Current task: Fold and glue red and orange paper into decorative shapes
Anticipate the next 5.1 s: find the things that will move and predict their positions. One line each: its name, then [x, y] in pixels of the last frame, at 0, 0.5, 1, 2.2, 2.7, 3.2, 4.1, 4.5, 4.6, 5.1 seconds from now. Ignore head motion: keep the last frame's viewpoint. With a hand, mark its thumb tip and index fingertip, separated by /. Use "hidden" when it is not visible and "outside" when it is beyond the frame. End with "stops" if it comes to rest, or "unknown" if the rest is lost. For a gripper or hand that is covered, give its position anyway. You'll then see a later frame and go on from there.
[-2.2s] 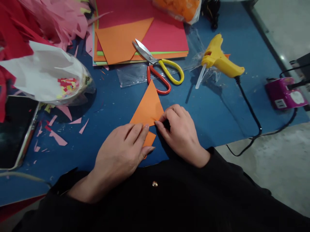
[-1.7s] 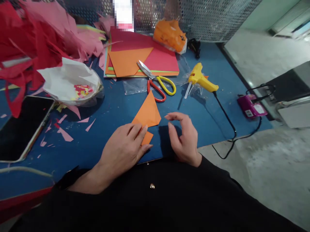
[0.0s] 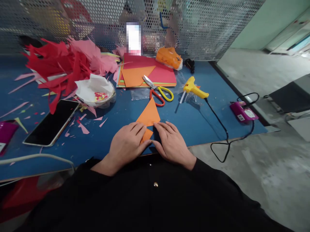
yellow hot glue gun: [193, 88] [193, 88] [191, 87] [181, 123] [183, 131] [181, 135] [181, 135] [181, 135] [181, 135] [180, 137]
left hand: [153, 140]/[148, 129] [147, 126]/[143, 128] [146, 124]/[147, 125] [149, 127]/[150, 129] stops
right hand: [152, 141]/[152, 125] [160, 132]/[156, 122] [197, 92]/[197, 85] [176, 129]/[175, 133] [176, 136]/[179, 139] [173, 138]/[180, 142] stops

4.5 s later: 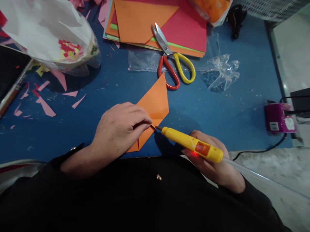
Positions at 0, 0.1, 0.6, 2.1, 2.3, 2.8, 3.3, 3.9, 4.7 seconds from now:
yellow hot glue gun: [194, 144] [194, 144] [192, 147] [239, 70] stops
left hand: [150, 120]/[150, 125] [150, 120]/[150, 125] [149, 120]/[150, 124] [146, 118]/[147, 121] [145, 117]/[146, 116] [150, 125]/[151, 122] [154, 139]/[155, 123] [150, 138]/[158, 126] [149, 138]/[154, 126]
right hand: [182, 148]/[192, 152] [182, 148]/[192, 153] [181, 148]/[191, 154] [159, 120]/[157, 109] [159, 116]/[158, 106] [162, 116]/[161, 103] [166, 117]/[163, 107] [154, 138]/[150, 118] [140, 146]/[149, 113]

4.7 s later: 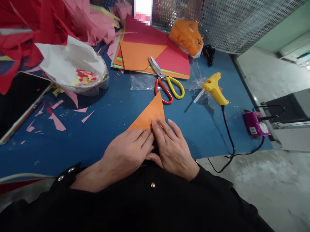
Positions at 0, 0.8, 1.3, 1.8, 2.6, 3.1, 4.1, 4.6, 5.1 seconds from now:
folded orange paper shape: [149, 118] [150, 121] [149, 118] [149, 120] [145, 122] [145, 123] [153, 124] [151, 130] [145, 129]
left hand: [151, 146]/[154, 136] [153, 143]/[153, 133] [153, 146]/[153, 133] [154, 145]/[153, 134] [150, 145]/[152, 136] [150, 146]/[152, 141] [153, 142]/[154, 136] [147, 140]/[146, 135] [148, 158]/[142, 151]
right hand: [143, 154]/[150, 124] [177, 135]/[165, 115] [143, 156]/[151, 122] [143, 157]/[150, 122] [139, 154]/[146, 125] [149, 142]/[149, 122] [172, 133]/[162, 118] [174, 131]/[172, 132] [158, 132]/[154, 129]

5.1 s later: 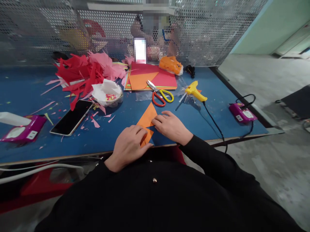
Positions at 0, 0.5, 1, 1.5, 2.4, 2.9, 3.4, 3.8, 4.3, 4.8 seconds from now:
folded orange paper shape: [147, 122] [147, 121] [146, 124] [163, 92] [157, 120] [151, 119] stops
left hand: [151, 143]/[145, 137] [141, 132]/[143, 132] [136, 126]/[138, 116] [111, 120]/[110, 111] [148, 127]/[150, 127] [147, 126]/[148, 126] [146, 122]/[145, 125] stops
right hand: [156, 124]/[154, 124] [158, 119]/[158, 122] [162, 118]/[159, 119] [185, 107]/[177, 104] [158, 133]/[162, 136] [156, 121]/[153, 124] [157, 119]/[154, 122] [155, 122]/[154, 124] stops

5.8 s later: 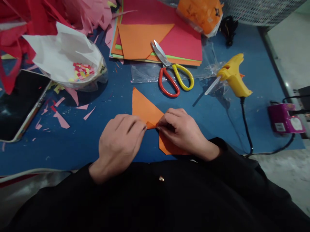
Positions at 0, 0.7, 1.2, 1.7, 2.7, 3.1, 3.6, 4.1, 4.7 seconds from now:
left hand: [144, 128]/[145, 128] [156, 154]/[156, 137] [143, 126]/[141, 129] [141, 125]/[138, 129] [157, 152]/[155, 131] [158, 151]/[155, 132] [157, 150]/[155, 133] [157, 148]/[155, 132] [144, 150]/[147, 135]
right hand: [160, 125]/[161, 129] [160, 124]/[161, 129] [161, 125]/[162, 129] [159, 124]/[160, 129] [167, 122]/[164, 125] [161, 157]/[156, 133] [158, 157]/[154, 132] [157, 156]/[153, 132] [156, 153]/[151, 133]

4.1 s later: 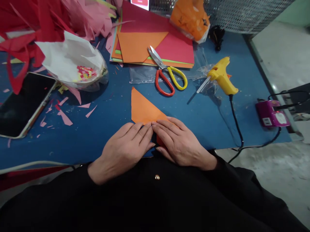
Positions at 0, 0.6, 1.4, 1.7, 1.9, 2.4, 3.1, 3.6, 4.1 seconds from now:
folded orange paper shape: [153, 115] [153, 118] [157, 126] [158, 130] [156, 126] [157, 127] [159, 129] [161, 127] [161, 127]
left hand: [155, 142]/[152, 127] [142, 144]/[145, 130] [146, 128]/[145, 122] [147, 132]/[143, 148] [153, 138]/[148, 147] [150, 135]/[149, 145] [155, 137]/[149, 139] [111, 113]/[119, 123] [145, 96]/[142, 66]
right hand: [155, 149]/[151, 128] [154, 147]/[149, 129] [171, 135]/[171, 125] [164, 162]/[161, 166] [150, 164]/[146, 167] [162, 148]/[163, 161] [183, 128]/[184, 138] [202, 96]/[203, 104] [187, 50]/[157, 83]

